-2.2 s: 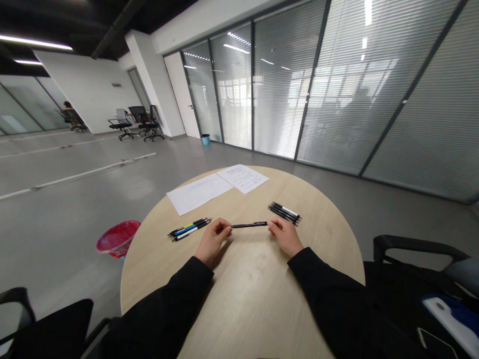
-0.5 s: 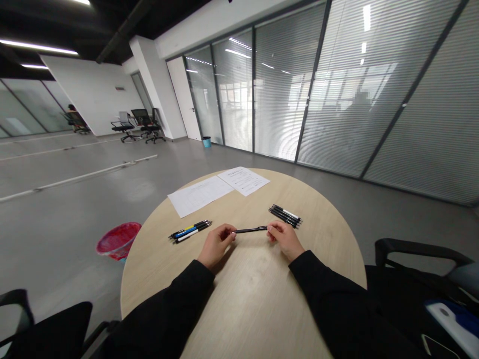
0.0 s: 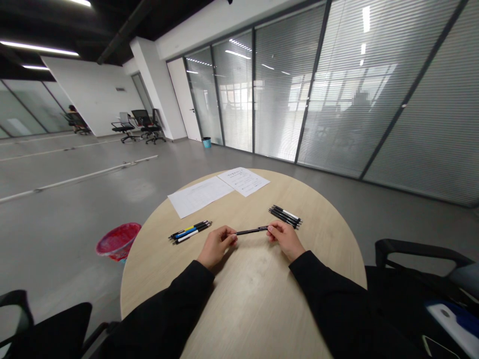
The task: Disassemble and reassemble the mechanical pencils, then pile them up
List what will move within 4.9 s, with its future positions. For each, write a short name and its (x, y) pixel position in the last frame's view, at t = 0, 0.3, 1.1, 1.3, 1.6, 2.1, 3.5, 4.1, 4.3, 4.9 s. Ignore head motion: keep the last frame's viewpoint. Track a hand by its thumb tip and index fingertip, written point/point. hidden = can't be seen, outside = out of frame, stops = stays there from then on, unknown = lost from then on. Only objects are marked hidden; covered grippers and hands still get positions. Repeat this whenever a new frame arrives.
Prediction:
left hand: (238, 235)/(236, 238) (238, 236)/(235, 238) (237, 233)/(235, 231) (238, 235)/(235, 235) (235, 230)/(231, 237) (236, 234)/(234, 232) (236, 232)/(233, 240) (231, 229)/(229, 231) (229, 230)/(228, 229) (230, 242)/(234, 242)
right hand: (268, 226)/(268, 230) (268, 227)/(267, 229) (268, 227)/(268, 229) (267, 228)/(267, 230) (263, 238)/(261, 237) (265, 237)/(263, 238) (264, 237)/(261, 238) (267, 236)/(262, 235) stops

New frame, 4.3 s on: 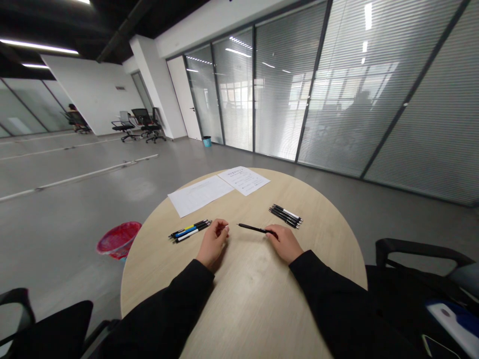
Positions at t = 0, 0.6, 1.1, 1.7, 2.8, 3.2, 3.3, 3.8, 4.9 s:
thin pen refill: hidden hidden (236, 231) (237, 228) (237, 226) (237, 226) (238, 227) (247, 232) (254, 234)
small metal pen tip cone: (228, 227) hidden hidden hidden (231, 239) stops
left hand: (229, 229)/(228, 228) (230, 241)/(234, 241) (234, 233)/(235, 232) (230, 230)/(231, 233) (229, 227)/(229, 232) (229, 228)/(229, 232) (229, 228)/(229, 233) (235, 232)/(235, 237) (229, 232)/(229, 235)

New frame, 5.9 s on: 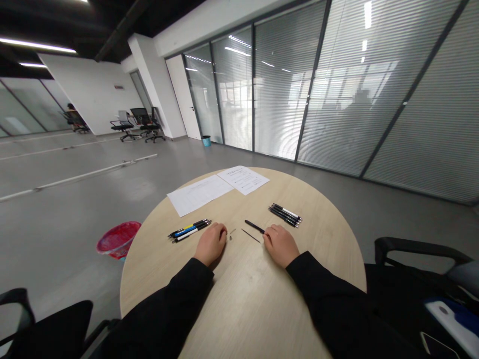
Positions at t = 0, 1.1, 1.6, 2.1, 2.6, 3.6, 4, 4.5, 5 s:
black pen barrel: (257, 227) (258, 228) (258, 228) (261, 221) (262, 221) (262, 218) (262, 218) (256, 227) (256, 226)
thin pen refill: (251, 235) (251, 235) (251, 235) (251, 235) (255, 239) (235, 217) (236, 218) (238, 226) (238, 224)
left hand: (225, 232)/(227, 236) (249, 258)/(244, 262) (247, 249)/(245, 253) (243, 236)/(245, 236) (250, 237)/(250, 242) (230, 221)/(232, 223) (231, 222)/(233, 224) (235, 225)/(238, 228) (234, 227)/(236, 226)
right hand: (266, 235)/(266, 240) (270, 234)/(269, 236) (273, 234)/(272, 236) (274, 230)/(273, 230) (275, 229)/(274, 229) (275, 225)/(274, 225) (275, 225)/(273, 225) (272, 229)/(269, 229) (271, 229)/(268, 228)

